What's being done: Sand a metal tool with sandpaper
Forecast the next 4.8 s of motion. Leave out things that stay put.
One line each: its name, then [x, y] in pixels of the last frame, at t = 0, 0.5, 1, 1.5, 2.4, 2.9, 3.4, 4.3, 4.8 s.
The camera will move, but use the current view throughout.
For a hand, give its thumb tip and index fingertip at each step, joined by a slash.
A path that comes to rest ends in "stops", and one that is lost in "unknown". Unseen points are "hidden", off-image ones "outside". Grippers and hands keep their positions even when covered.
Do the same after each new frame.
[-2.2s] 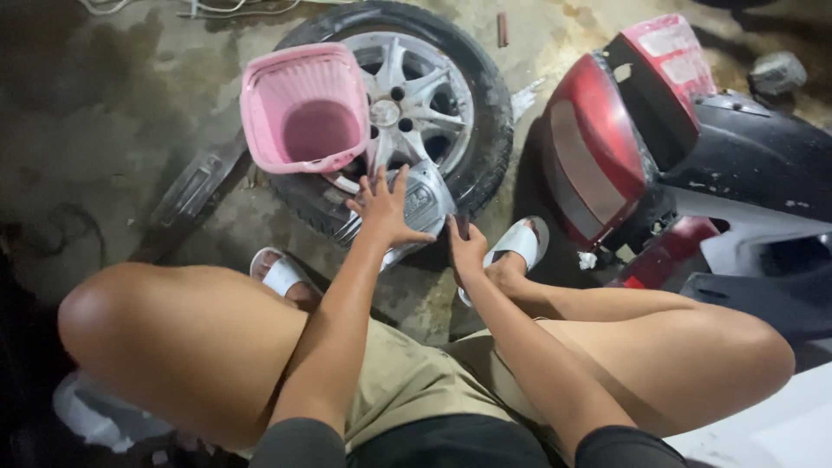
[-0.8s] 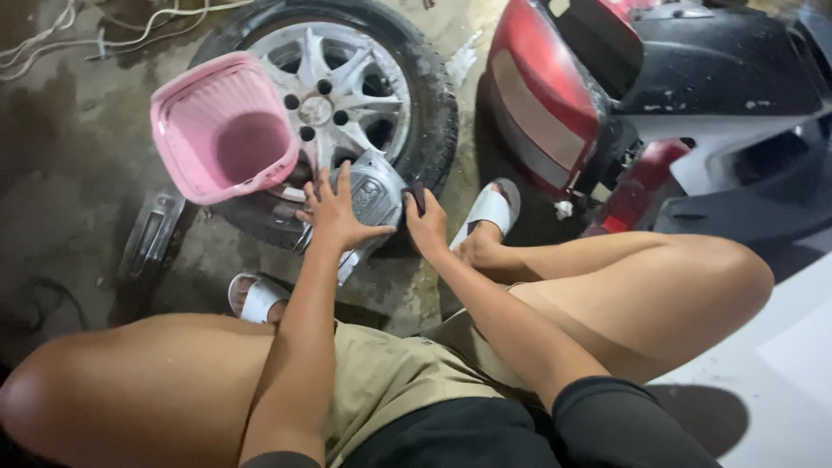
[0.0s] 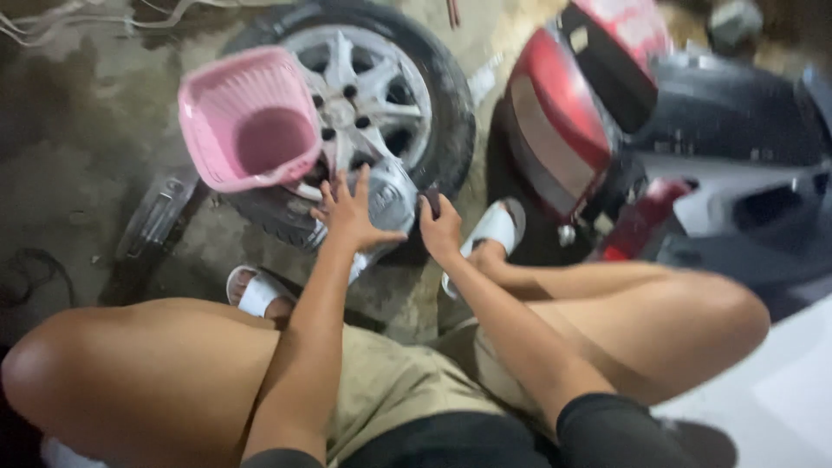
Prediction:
silver metal cover: [380, 212] [378, 209] [377, 208] [379, 208] [377, 210] [376, 207] [365, 202] [390, 221] [409, 195]
dark brown sandpaper block: [433, 204] [435, 208] [432, 200] [428, 201] [434, 228] [446, 209] [448, 209] [470, 206] [464, 190]
left hand: [404, 240]/[364, 164] [403, 235]/[365, 162] [404, 238]/[365, 163] [405, 237]/[365, 163] [403, 236]/[364, 161] [401, 234]/[359, 157] [388, 215]/[355, 152] [408, 197]/[406, 186] [430, 215]/[410, 164]
right hand: [425, 197]/[427, 206] [424, 201]/[434, 213] [425, 194]/[429, 206] [426, 202]/[428, 202] [423, 224]/[427, 242] [436, 215]/[445, 214] [441, 216]/[448, 212] [458, 187]/[459, 190] [449, 177]/[456, 169]

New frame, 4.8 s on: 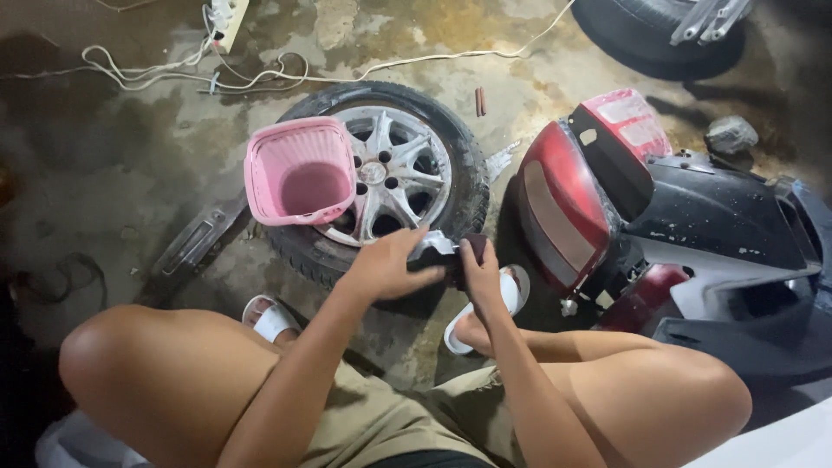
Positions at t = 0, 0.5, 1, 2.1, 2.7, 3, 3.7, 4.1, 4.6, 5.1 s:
dark brown sandpaper block: [473, 256] [476, 260] [494, 260] [475, 256] [500, 248] [476, 257] [459, 258] [450, 254] [453, 253] [463, 247]
left hand: [440, 272]/[428, 227] [412, 274]/[419, 243] [429, 268]/[429, 237] [434, 272]/[435, 243] [434, 272]/[433, 242] [436, 274]/[436, 243] [439, 276]/[436, 247] [431, 267]/[422, 239] [435, 269]/[429, 239] [438, 270]/[431, 242]
right hand: [461, 242]/[468, 237] [472, 235]/[489, 235] [486, 245]/[485, 240] [473, 237]/[489, 248] [492, 237]/[496, 236] [467, 261]/[471, 242] [460, 272]/[461, 254] [449, 258]/[446, 238] [457, 258]/[452, 245] [463, 250]/[462, 236]

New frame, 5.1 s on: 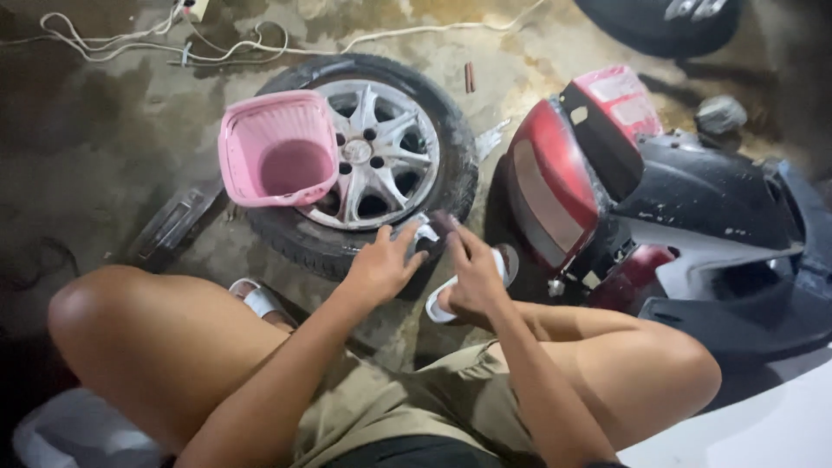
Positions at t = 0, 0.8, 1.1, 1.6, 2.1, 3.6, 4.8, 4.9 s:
silver metal cover: [408, 235] [409, 234] [404, 232] [376, 234] [373, 236] [392, 233] stops
dark brown sandpaper block: [449, 230] [463, 239] [443, 241] [418, 240] [418, 238] [435, 235] [441, 234] [426, 240]
left hand: [422, 254]/[415, 225] [418, 254]/[411, 224] [414, 254]/[410, 221] [360, 267]/[382, 224] [361, 259]/[380, 228] [368, 257]/[398, 222] stops
right hand: [448, 234]/[447, 219] [470, 231]/[464, 219] [433, 244]/[438, 218] [413, 249]/[413, 225] [410, 246]/[416, 223] [434, 241]/[438, 217] [440, 240]/[444, 218] [422, 246]/[425, 229]

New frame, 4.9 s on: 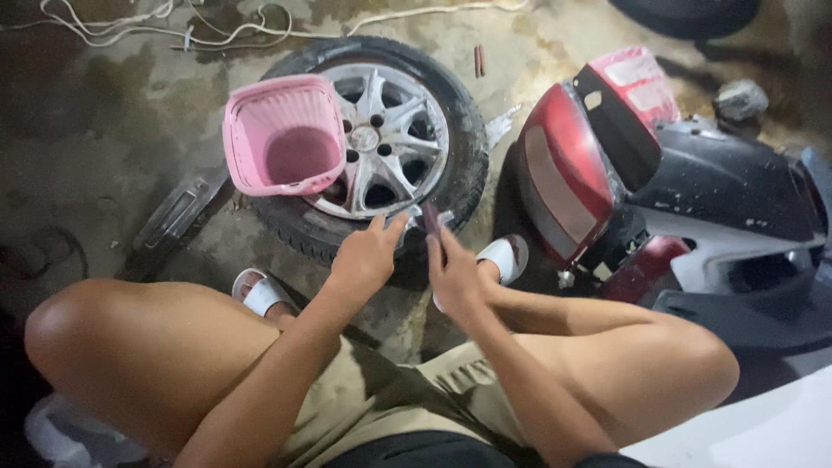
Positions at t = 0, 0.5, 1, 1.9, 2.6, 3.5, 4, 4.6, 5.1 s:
silver metal cover: [403, 224] [402, 224] [400, 226] [406, 226] [406, 230] [408, 238] stops
dark brown sandpaper block: [434, 231] [472, 220] [453, 235] [450, 245] [460, 237] [461, 249] [458, 248] [452, 261] [456, 255]
left hand: [380, 248]/[402, 217] [380, 247]/[400, 218] [396, 251]/[401, 219] [393, 252]/[403, 218] [387, 254]/[408, 223] [402, 259]/[404, 230] [409, 259]/[403, 230] [407, 263]/[408, 234] [409, 263]/[408, 236]
right hand: [430, 238]/[433, 220] [480, 217]/[474, 212] [445, 247]/[449, 222] [440, 248]/[444, 224] [453, 236]/[455, 219] [456, 251]/[456, 229] [452, 251]/[450, 233] [455, 245]/[454, 232] [452, 259]/[446, 250]

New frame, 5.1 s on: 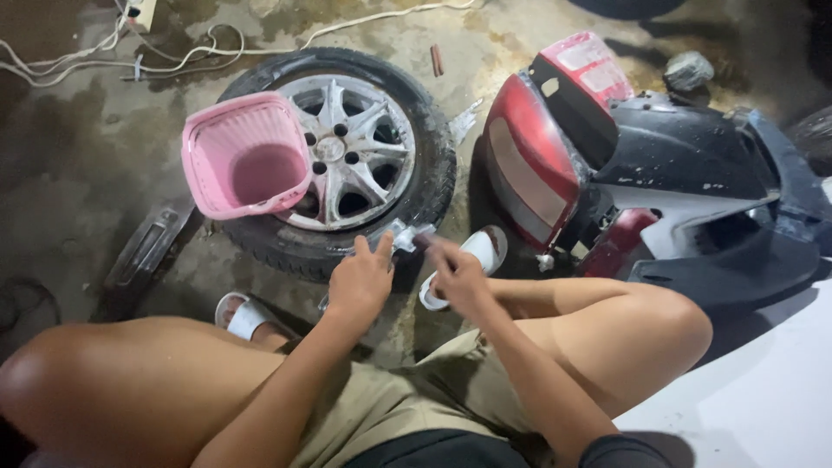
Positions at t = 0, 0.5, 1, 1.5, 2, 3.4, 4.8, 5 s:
right hand: [430, 255]/[424, 247] [432, 249]/[429, 235] [434, 250]/[432, 238] [423, 254]/[417, 245] [427, 235]/[425, 223] [418, 255]/[420, 237] [422, 248]/[421, 237] [419, 245]/[419, 234]

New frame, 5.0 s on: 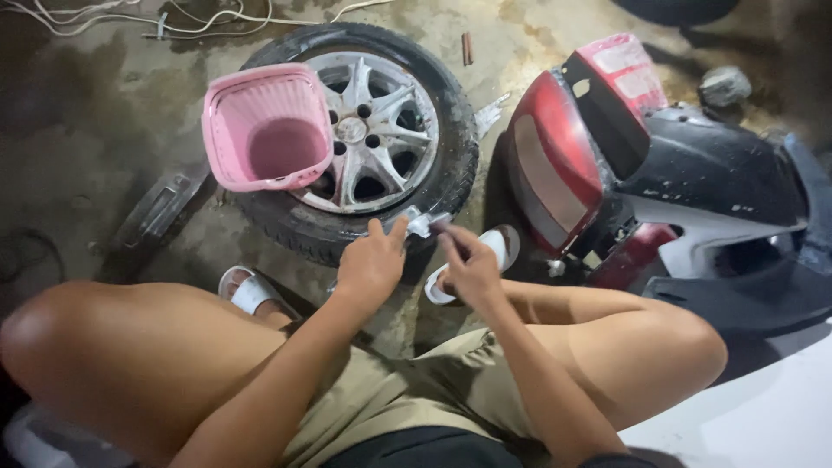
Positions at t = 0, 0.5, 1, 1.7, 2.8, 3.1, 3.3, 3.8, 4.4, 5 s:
dark brown sandpaper block: [451, 239] [481, 228] [462, 240] [470, 224] [466, 235] [468, 227] [469, 227] [470, 227] [458, 235] [461, 231]
right hand: [437, 237]/[437, 226] [479, 220]/[474, 214] [468, 225]/[458, 236] [462, 214]/[465, 230] [449, 229]/[456, 240] [453, 221]/[461, 235] [456, 221]/[461, 232] [454, 220]/[459, 234] [434, 228]/[443, 245] [441, 228]/[450, 241]

